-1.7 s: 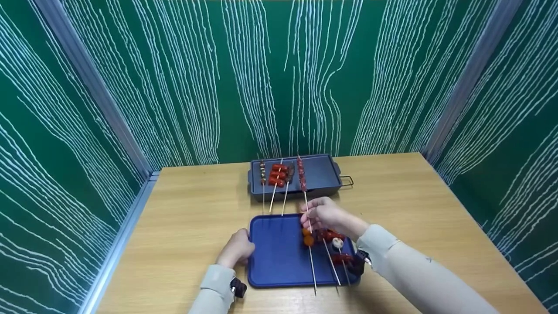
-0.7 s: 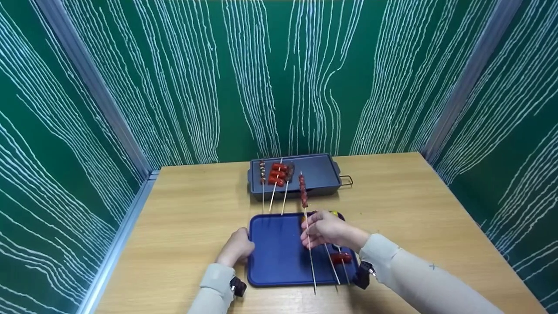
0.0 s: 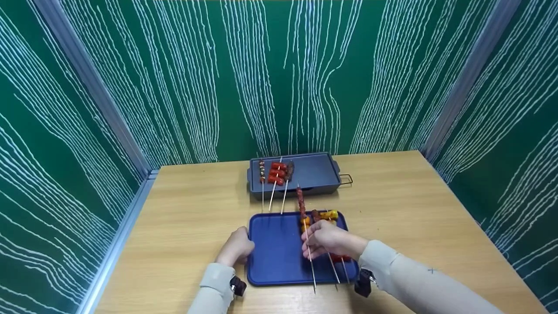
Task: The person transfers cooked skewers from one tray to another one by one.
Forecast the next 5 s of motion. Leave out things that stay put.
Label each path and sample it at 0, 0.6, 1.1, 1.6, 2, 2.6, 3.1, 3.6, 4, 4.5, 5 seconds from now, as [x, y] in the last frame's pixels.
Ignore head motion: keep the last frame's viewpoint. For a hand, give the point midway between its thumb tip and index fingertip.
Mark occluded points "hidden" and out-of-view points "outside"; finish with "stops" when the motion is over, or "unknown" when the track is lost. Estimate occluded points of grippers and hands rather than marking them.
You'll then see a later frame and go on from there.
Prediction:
red meat skewer: [303, 211] [300, 219] [299, 227] [298, 232] stops
right hand: [315, 241] [313, 248] [313, 255] [312, 260] [311, 263] [310, 266] [312, 268] [314, 262] [314, 245] [309, 223] [307, 208]

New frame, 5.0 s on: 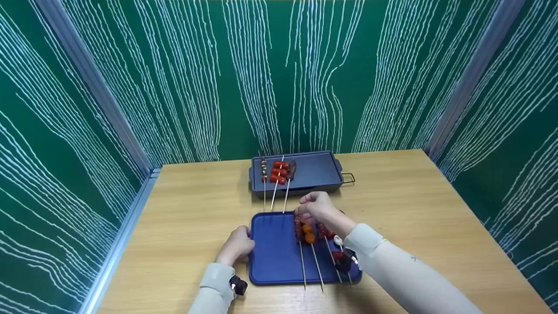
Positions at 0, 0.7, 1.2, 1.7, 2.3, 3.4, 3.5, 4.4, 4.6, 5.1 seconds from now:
right hand: [309, 207] [304, 197] [301, 195] [299, 196] [297, 195] [299, 192] [299, 192] [301, 190] [302, 190] [304, 193]

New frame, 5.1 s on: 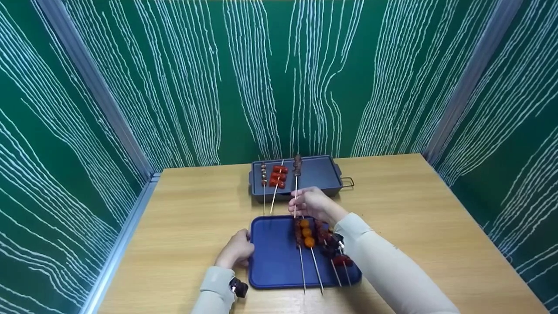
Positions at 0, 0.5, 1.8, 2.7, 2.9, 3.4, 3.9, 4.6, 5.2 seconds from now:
dark brown meat skewer: [297, 172] [297, 173] [295, 183] [291, 199] [291, 204] [290, 213] [289, 224] [288, 233] [288, 236]
right hand: [303, 197] [304, 200] [305, 214] [303, 232] [303, 236] [301, 246] [301, 258] [300, 264] [299, 267]

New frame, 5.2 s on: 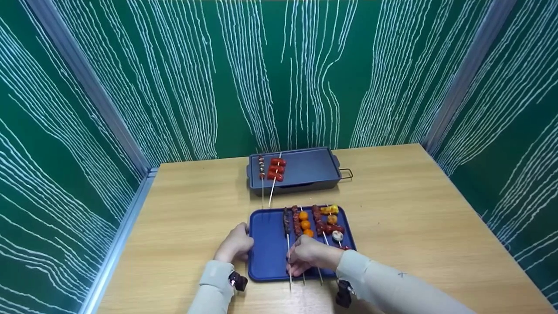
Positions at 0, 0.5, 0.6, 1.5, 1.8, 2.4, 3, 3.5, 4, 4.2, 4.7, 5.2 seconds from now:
left hand: [261, 237] [261, 237] [261, 237] [261, 237] [261, 236] [262, 237] [258, 235] [256, 212] [262, 197] [265, 193] [268, 195] [272, 196]
right hand: [298, 259] [299, 260] [301, 258] [308, 245] [319, 232] [342, 223] [360, 228] [363, 236] stops

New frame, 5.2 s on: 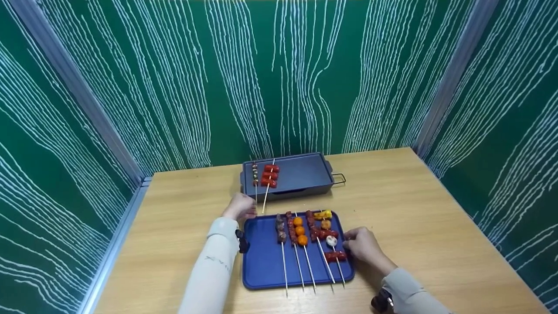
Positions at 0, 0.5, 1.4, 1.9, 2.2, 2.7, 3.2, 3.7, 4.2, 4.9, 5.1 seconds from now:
thin mixed meat and vegetable skewer: [255, 181] [256, 182] [253, 182] [249, 177] [248, 176] [245, 176] [244, 181] [244, 187] [247, 195] [253, 211] [252, 214]
left hand: [265, 202] [269, 199] [269, 199] [264, 198] [263, 199] [260, 199] [261, 206] [262, 213] [264, 222] [267, 237] [268, 240]

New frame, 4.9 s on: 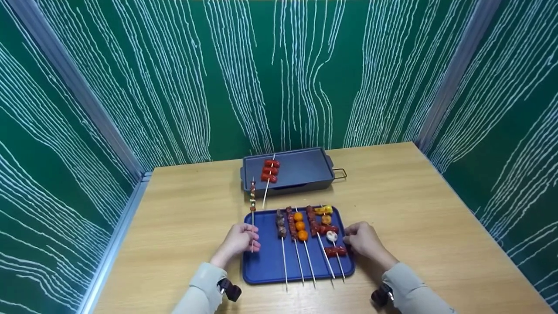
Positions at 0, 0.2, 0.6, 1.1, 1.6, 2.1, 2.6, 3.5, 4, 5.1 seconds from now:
thin mixed meat and vegetable skewer: [253, 207] [252, 209] [255, 214] [253, 222] [255, 231] [263, 234] [268, 235] stops
left hand: [267, 232] [268, 235] [268, 241] [266, 249] [268, 259] [276, 262] [282, 263] [284, 261] [281, 237] [278, 190]

